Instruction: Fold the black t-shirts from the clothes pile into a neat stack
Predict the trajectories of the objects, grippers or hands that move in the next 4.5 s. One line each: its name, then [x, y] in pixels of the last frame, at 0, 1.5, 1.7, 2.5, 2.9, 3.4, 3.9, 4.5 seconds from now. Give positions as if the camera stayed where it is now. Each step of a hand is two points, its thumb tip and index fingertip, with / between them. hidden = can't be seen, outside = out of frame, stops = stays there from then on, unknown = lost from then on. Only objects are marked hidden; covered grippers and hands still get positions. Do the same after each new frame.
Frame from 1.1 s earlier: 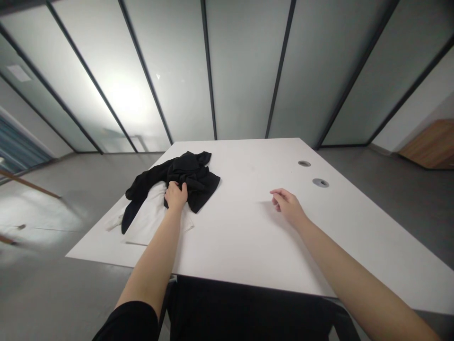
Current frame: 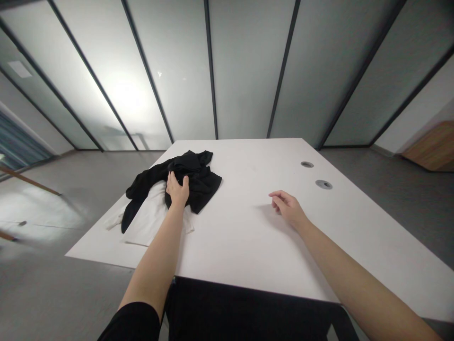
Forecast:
black Nike t-shirt: [196, 182] [234, 199] [236, 199] [239, 191] [239, 192] [236, 196] [234, 196] [237, 193]
left hand: [184, 178]/[173, 171] [222, 198]/[218, 188] [223, 197]/[220, 186] [227, 198]/[231, 196] [230, 199]/[224, 196] [200, 187]/[195, 188] [200, 178]/[195, 180] [200, 183]/[194, 181]
right hand: [270, 198]/[269, 198] [255, 216]/[249, 209] [260, 207]/[258, 208] [261, 211]/[258, 201] [271, 201]/[266, 198] [274, 199]/[271, 197] [266, 204]/[264, 204] [271, 208]/[263, 199]

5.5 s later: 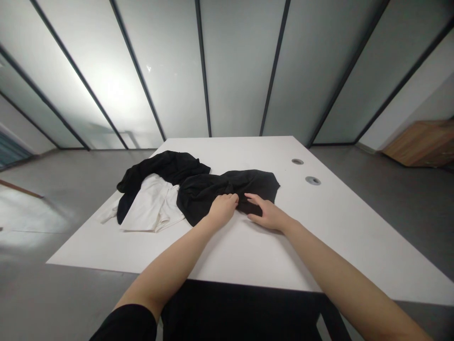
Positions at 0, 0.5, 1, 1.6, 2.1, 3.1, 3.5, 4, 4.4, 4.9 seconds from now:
black Nike t-shirt: [228, 191] [229, 191] [226, 194] [228, 196] [229, 196] [233, 198] [227, 195] [235, 186] [230, 195] [236, 204]
left hand: [235, 203]/[237, 204] [220, 186]/[220, 190] [207, 182]/[210, 183] [226, 201]/[228, 201] [218, 181]/[221, 187] [224, 207]/[219, 184] [213, 194]/[212, 192] [201, 187]/[202, 180] [213, 184]/[215, 187] [221, 192]/[218, 198]
right hand: [249, 216]/[243, 195] [266, 202]/[261, 199] unknown

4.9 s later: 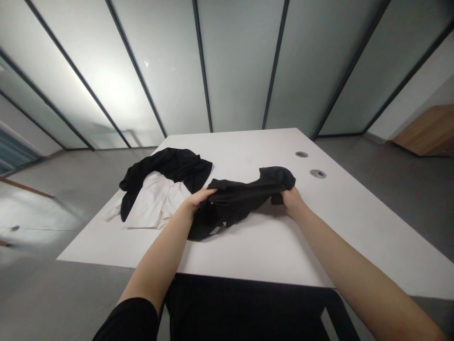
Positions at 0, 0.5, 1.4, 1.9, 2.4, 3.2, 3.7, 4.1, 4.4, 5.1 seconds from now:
black Nike t-shirt: [238, 200] [241, 214] [241, 196] [243, 201] [250, 208] [250, 208] [254, 210] [252, 212] [251, 211] [250, 215]
left hand: [222, 187]/[219, 193] [200, 193]/[201, 196] [193, 175]/[195, 176] [204, 181]/[205, 179] [192, 174]/[201, 178] [201, 178]/[206, 182] [202, 180]/[206, 185] [195, 175]/[196, 173] [181, 172]/[182, 170] [227, 191]/[230, 192]
right hand: [271, 185]/[272, 180] [280, 196]/[273, 198] [282, 181]/[282, 178] [285, 181]/[286, 180] [297, 181]/[294, 183] [293, 178]/[294, 177] [311, 173]/[318, 169] [264, 198]/[258, 196] [264, 199]/[258, 197] [257, 200]/[255, 194]

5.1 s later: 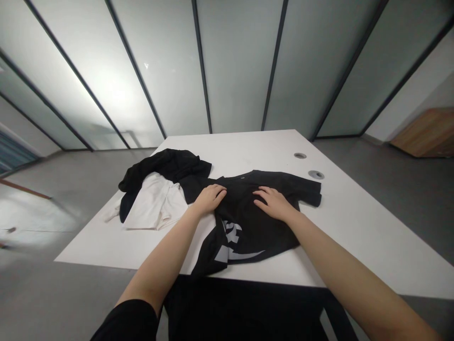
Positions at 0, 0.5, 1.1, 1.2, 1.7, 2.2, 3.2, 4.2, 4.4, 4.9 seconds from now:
black Nike t-shirt: [248, 216] [255, 201] [247, 189] [247, 188] [248, 186] [245, 182] [251, 185] [252, 211] stops
left hand: [226, 192]/[228, 193] [238, 212]/[241, 208] [214, 191]/[211, 188] [213, 192]/[211, 187] [213, 194]/[209, 186] [211, 176]/[209, 171] [207, 181]/[204, 172] [187, 181]/[198, 181] [210, 180]/[212, 181] [227, 201]/[226, 188]
right hand: [255, 201]/[254, 195] [267, 191]/[267, 184] [256, 206]/[254, 198] [262, 199]/[261, 190] [280, 190]/[287, 198] [268, 202]/[266, 178] [293, 175]/[293, 172] unknown

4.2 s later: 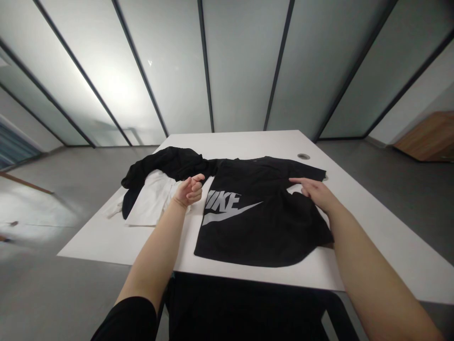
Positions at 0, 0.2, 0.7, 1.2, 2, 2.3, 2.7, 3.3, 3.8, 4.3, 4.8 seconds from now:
black Nike t-shirt: [257, 210] [257, 210] [257, 211] [255, 202] [258, 205] [258, 205] [257, 208] [255, 216] [255, 220] [255, 225] [256, 232]
left hand: [192, 178]/[202, 179] [215, 178]/[216, 180] [230, 200]/[230, 186] [225, 194]/[220, 183] [204, 180]/[202, 178] [203, 180]/[196, 176] [204, 176]/[200, 172] [232, 194]/[231, 187] [235, 205]/[226, 192] [230, 177]/[223, 173] [236, 188]/[228, 178]

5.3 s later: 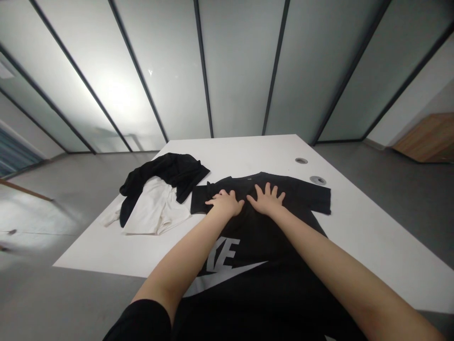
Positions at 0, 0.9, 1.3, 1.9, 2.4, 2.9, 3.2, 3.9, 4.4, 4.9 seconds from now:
left hand: [243, 200]/[231, 193] [227, 197]/[219, 192] [232, 190]/[224, 182] [217, 188]/[211, 183] [234, 191]/[227, 183] [230, 183]/[224, 180] [230, 185]/[225, 180] [222, 189]/[215, 182] [224, 190]/[216, 182] [214, 187]/[209, 181]
right hand: [246, 195]/[257, 186] [259, 192]/[270, 184] [245, 191]/[251, 180] [269, 182]/[276, 178] [255, 192]/[260, 183] [257, 187]/[264, 180] [256, 185]/[260, 179] [279, 181]/[283, 178] [259, 188]/[262, 180] unknown

